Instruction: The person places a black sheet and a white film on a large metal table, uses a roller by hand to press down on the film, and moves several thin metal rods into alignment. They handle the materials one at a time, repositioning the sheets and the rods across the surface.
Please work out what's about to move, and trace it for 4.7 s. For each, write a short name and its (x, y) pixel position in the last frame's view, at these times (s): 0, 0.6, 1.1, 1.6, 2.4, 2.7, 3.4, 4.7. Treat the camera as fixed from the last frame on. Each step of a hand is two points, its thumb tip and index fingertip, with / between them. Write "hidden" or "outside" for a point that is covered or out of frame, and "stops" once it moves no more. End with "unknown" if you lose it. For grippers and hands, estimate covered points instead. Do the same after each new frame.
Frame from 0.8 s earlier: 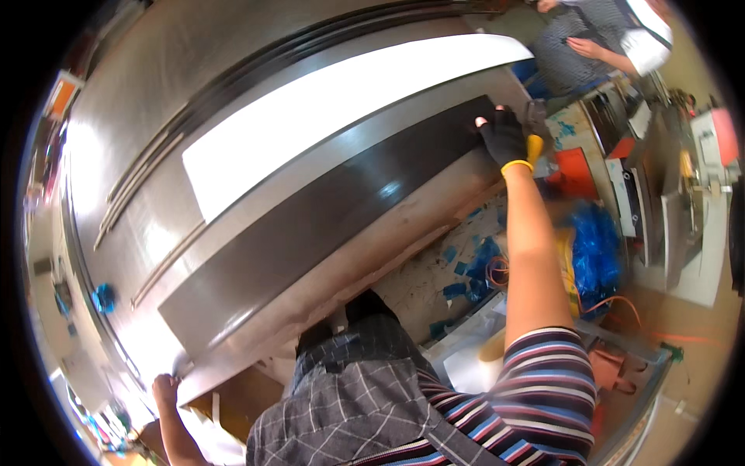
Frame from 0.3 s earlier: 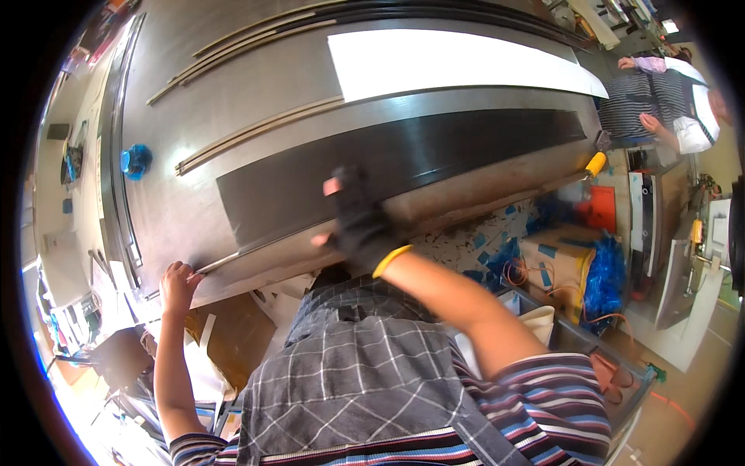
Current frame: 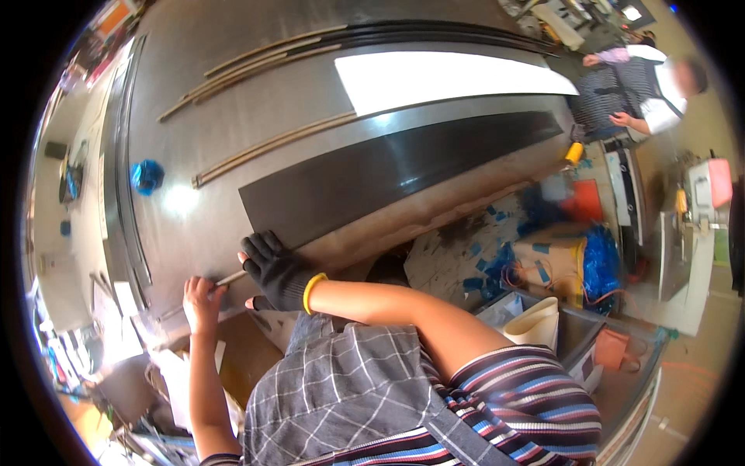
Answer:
long black sheet: (398, 162) (515, 100) (595, 29) (595, 29) (595, 29) (595, 29) hidden hidden
thin metal rod: (338, 227) (418, 188) (476, 162) (476, 162) hidden hidden hidden hidden
thin metal rod: (340, 122) (340, 122) (340, 122) (332, 131) (331, 187) (308, 231) (369, 203) (234, 244)
white backing film: (448, 77) (448, 77) (445, 83) (448, 73) (446, 117) (404, 154) (411, 163) (354, 159)
left hand: (222, 290)/(212, 290) (351, 225)/(339, 222) (244, 186)/(242, 190) (201, 189)/(201, 194) (175, 269)/(174, 269) (196, 288)/(188, 276) (204, 288)/(195, 286) (199, 261)/(189, 261)
right hand: (253, 300)/(247, 248) (390, 224)/(414, 182) (440, 87)/(461, 70) (340, 140)/(358, 103) (401, 148)/(395, 165) (404, 164)/(421, 144) (528, 121)/(544, 121) (291, 171)/(297, 172)

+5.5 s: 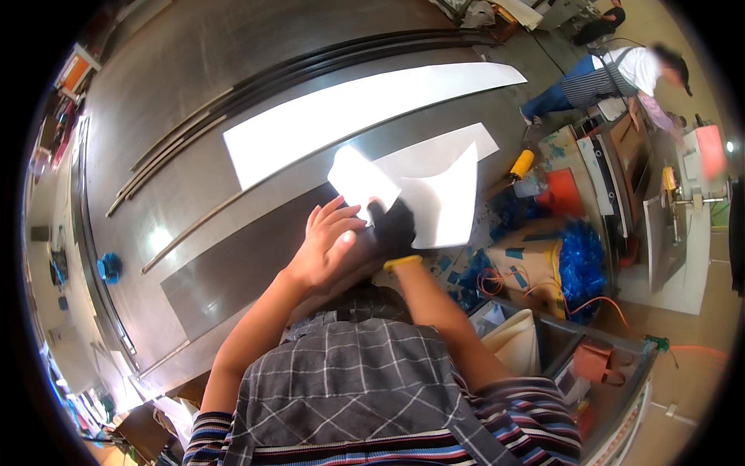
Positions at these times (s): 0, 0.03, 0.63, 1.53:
thin metal rod: (262, 302) (262, 302) (262, 302) (273, 264)
white backing film: (431, 192) (423, 172) (301, 161) hidden
yellow-handled roller: (524, 161) (524, 161) (524, 161) (432, 208)
left hand: (349, 236)/(357, 222) (347, 235)/(356, 221) (285, 196)/(273, 177) (187, 339)/(174, 330)
right hand: (375, 202)/(385, 198) (403, 189)/(410, 183) (418, 184)/(429, 158) (438, 225)/(450, 208)

